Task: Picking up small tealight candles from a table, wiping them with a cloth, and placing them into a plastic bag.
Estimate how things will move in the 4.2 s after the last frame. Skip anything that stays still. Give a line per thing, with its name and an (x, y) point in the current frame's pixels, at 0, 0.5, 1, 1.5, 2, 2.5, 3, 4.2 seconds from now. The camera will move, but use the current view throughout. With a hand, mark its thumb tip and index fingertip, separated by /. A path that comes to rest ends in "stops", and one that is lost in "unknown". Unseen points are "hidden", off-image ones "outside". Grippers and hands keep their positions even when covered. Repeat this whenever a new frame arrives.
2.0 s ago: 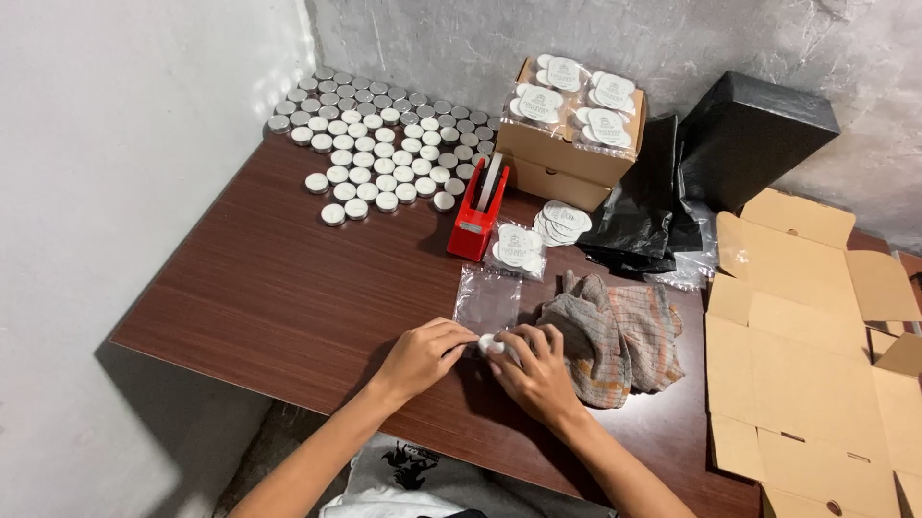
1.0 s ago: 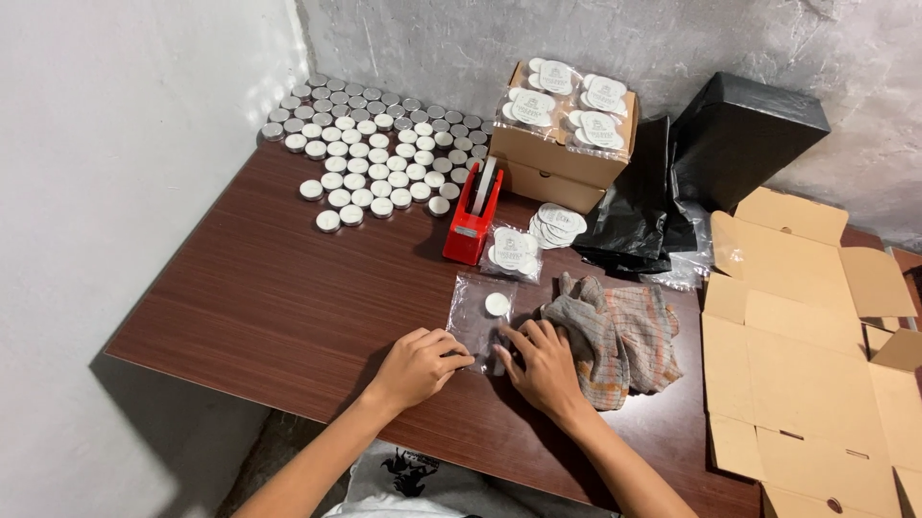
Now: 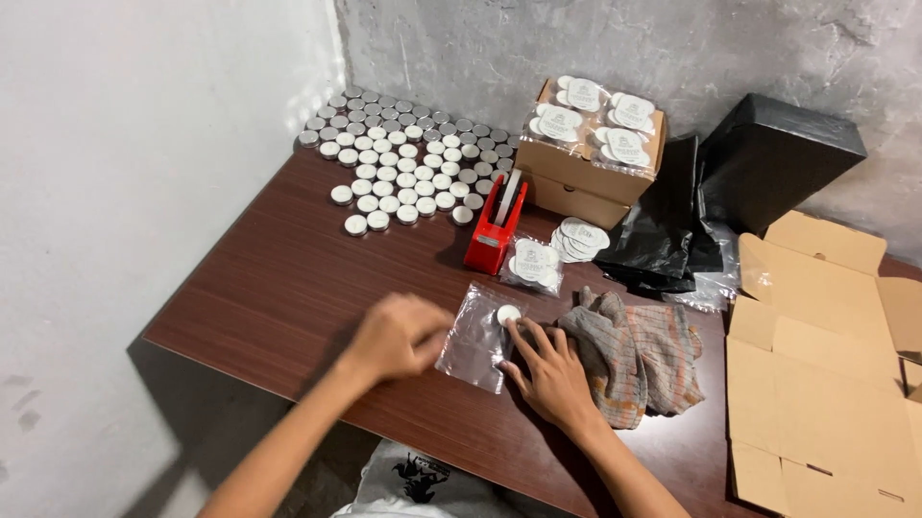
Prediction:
clear plastic bag: (480, 338) (489, 320) stops
white tealight candle: (356, 224) (440, 262) (540, 307) (569, 316) (565, 317) (571, 316) (573, 321) (565, 318)
left hand: (446, 338)/(449, 329) (366, 238)/(341, 226) (542, 324)/(544, 294) (563, 334)/(562, 298) (563, 334)/(564, 310) (565, 330)/(562, 313) (565, 335)/(563, 316) (565, 331)/(565, 309)
right hand: (506, 362)/(508, 324) (576, 336)/(596, 301) (583, 322)/(581, 307) (572, 333)/(568, 323) (576, 315)/(566, 307) (576, 321)/(570, 318) (575, 325)/(568, 325) (568, 330)/(574, 324)

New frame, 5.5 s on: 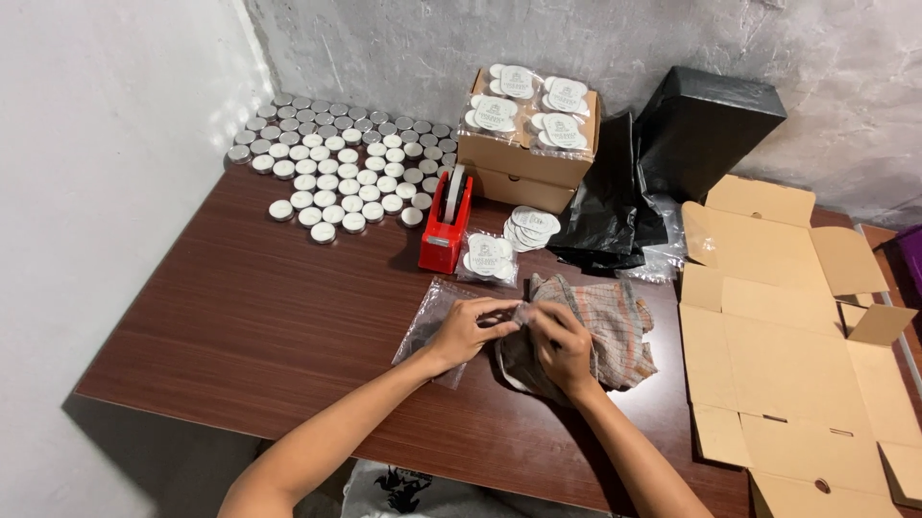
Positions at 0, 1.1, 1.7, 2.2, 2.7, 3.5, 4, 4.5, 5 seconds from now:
left hand: (519, 328)/(519, 307) (518, 322)/(523, 303) (514, 324)/(521, 302) (514, 315)/(518, 293) (515, 320)/(520, 300) (507, 311)/(511, 291) (516, 318)/(519, 299) (516, 320)/(517, 290) (510, 310)/(514, 288)
right hand: (533, 314)/(524, 311) (535, 310)/(530, 307) (531, 306)/(522, 305) (528, 311)/(524, 308) (529, 307)/(523, 304) (515, 320)/(511, 318) (525, 313)/(520, 311) (532, 313)/(522, 297) (523, 327)/(519, 325)

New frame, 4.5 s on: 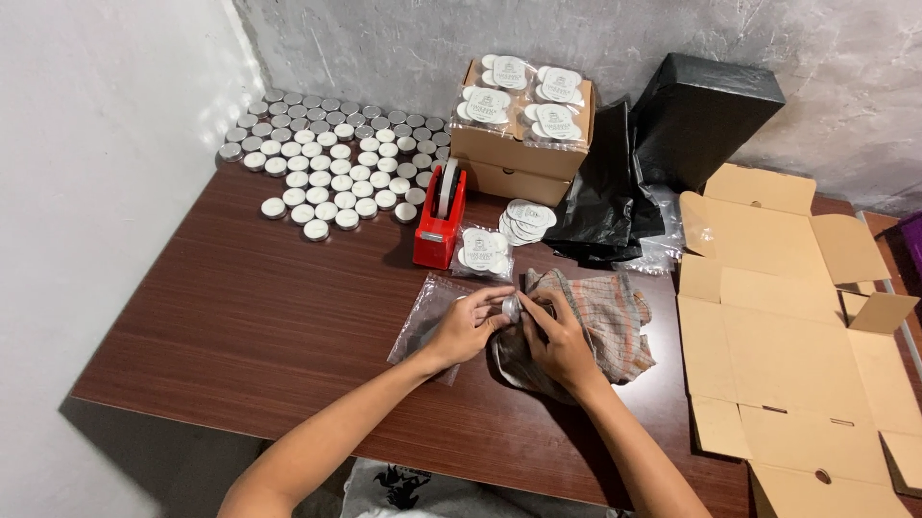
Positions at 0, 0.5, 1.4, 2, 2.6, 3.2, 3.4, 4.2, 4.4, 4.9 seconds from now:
right hand: (527, 308)/(517, 293) (518, 323)/(514, 321) (523, 313)/(515, 303) (527, 314)/(518, 308) (518, 315)/(513, 315) (529, 304)/(528, 297) (527, 306)/(521, 305) (528, 305)/(523, 302) (528, 306)/(523, 307) (514, 330)/(514, 330)

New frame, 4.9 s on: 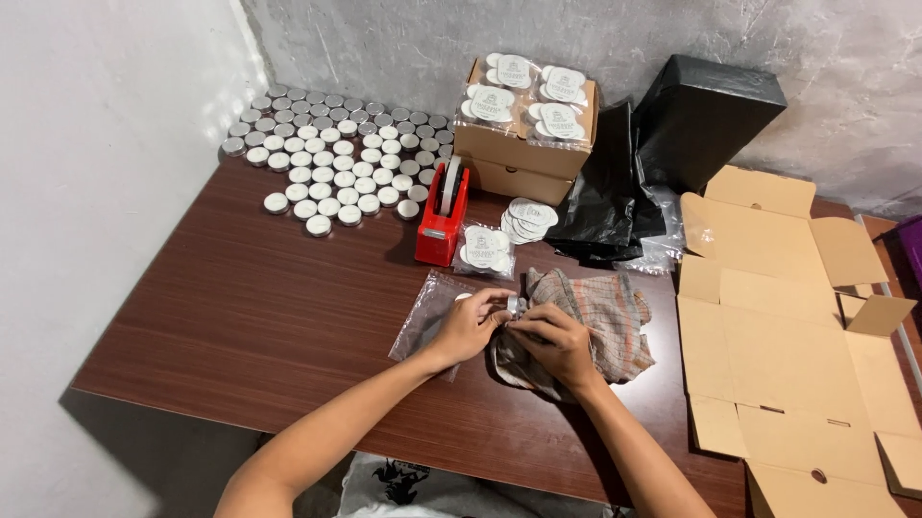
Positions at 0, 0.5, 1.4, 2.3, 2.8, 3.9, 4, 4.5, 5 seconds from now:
clear plastic bag: (428, 317) (428, 317) (428, 317) (444, 323) (443, 322) (437, 326) (434, 326) (430, 339) (406, 328)
white tealight candle: (516, 305) (517, 310) (474, 341) (468, 343) (434, 385) (431, 332) (414, 297) stops
left hand: (512, 314)/(512, 294) (517, 317)/(518, 299) (475, 355)/(483, 303) (426, 357)/(425, 351) (424, 348)/(427, 342) (424, 364)/(432, 357) (423, 361)/(431, 354) (410, 373)/(414, 367) (361, 290)/(356, 274)
right hand: (515, 327)/(515, 328) (525, 310)/(524, 309) (491, 343)/(488, 337) (487, 344)/(483, 336) (458, 377)/(456, 370) (445, 378)/(458, 359) (444, 375)/(460, 356) (460, 360)/(466, 333) (454, 367)/(453, 321)

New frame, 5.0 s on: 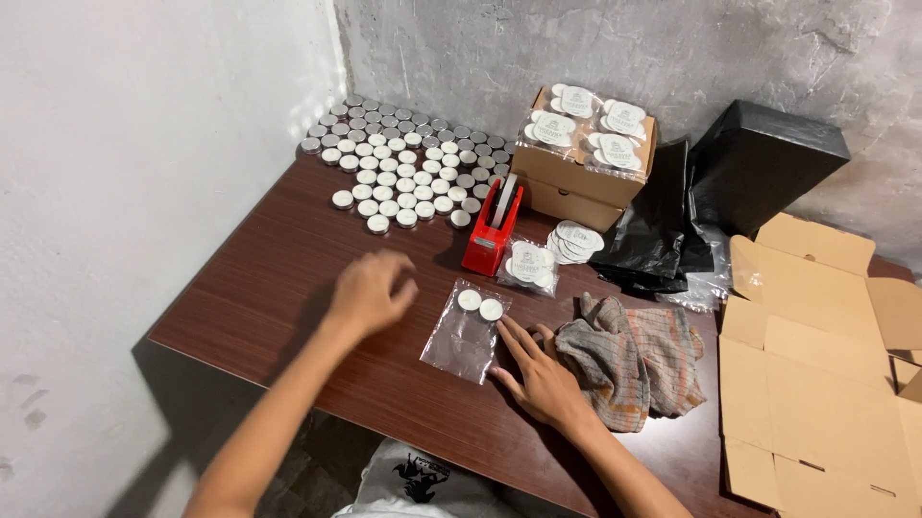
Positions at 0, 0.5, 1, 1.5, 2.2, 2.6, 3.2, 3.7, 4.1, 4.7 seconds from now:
white tealight candle: (377, 223) (374, 219) (513, 292) (563, 317) (549, 313) (562, 320) (560, 318) (561, 315) (561, 323) (559, 326)
left hand: (414, 285)/(411, 269) (382, 230)/(357, 224) (513, 306)/(513, 289) (559, 335)/(564, 307) (545, 334)/(544, 306) (554, 337)/(554, 313) (550, 332)/(554, 313) (552, 321)/(550, 303) (557, 333)/(558, 317) (555, 336)/(560, 316)
right hand: (494, 370)/(497, 326) (546, 372)/(538, 357) (575, 340)/(574, 329) (570, 332)/(566, 313) (559, 326)/(555, 310) (571, 321)/(564, 310) (565, 327)/(554, 320) (559, 335)/(557, 333) (567, 328)/(569, 316) (569, 330)/(558, 322)

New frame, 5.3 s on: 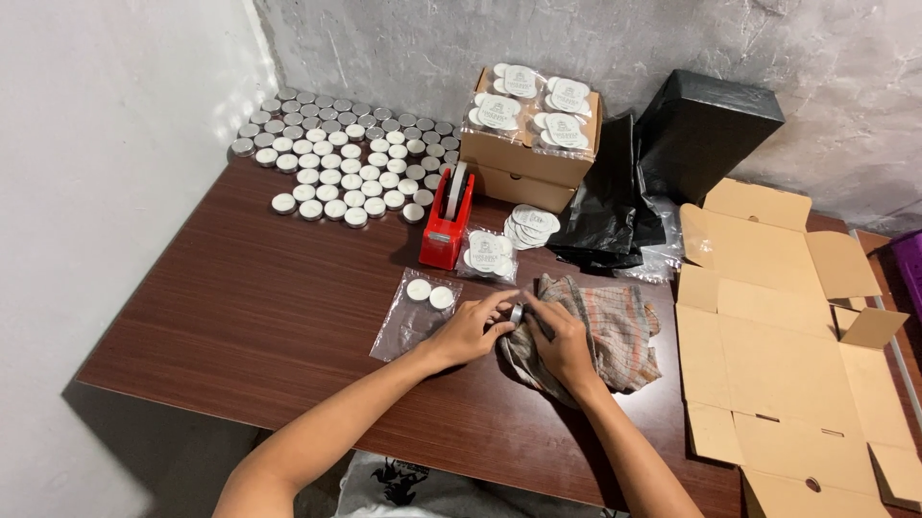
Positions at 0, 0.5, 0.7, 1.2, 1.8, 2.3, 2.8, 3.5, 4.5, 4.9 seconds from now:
right hand: (527, 317)/(521, 292) (524, 329)/(524, 310) (521, 333)/(524, 324) (529, 312)/(522, 302) (516, 328)/(513, 328) (524, 320)/(524, 314) (533, 308)/(525, 303) (531, 313)/(523, 309) (532, 317)/(533, 295) (523, 325)/(524, 303)

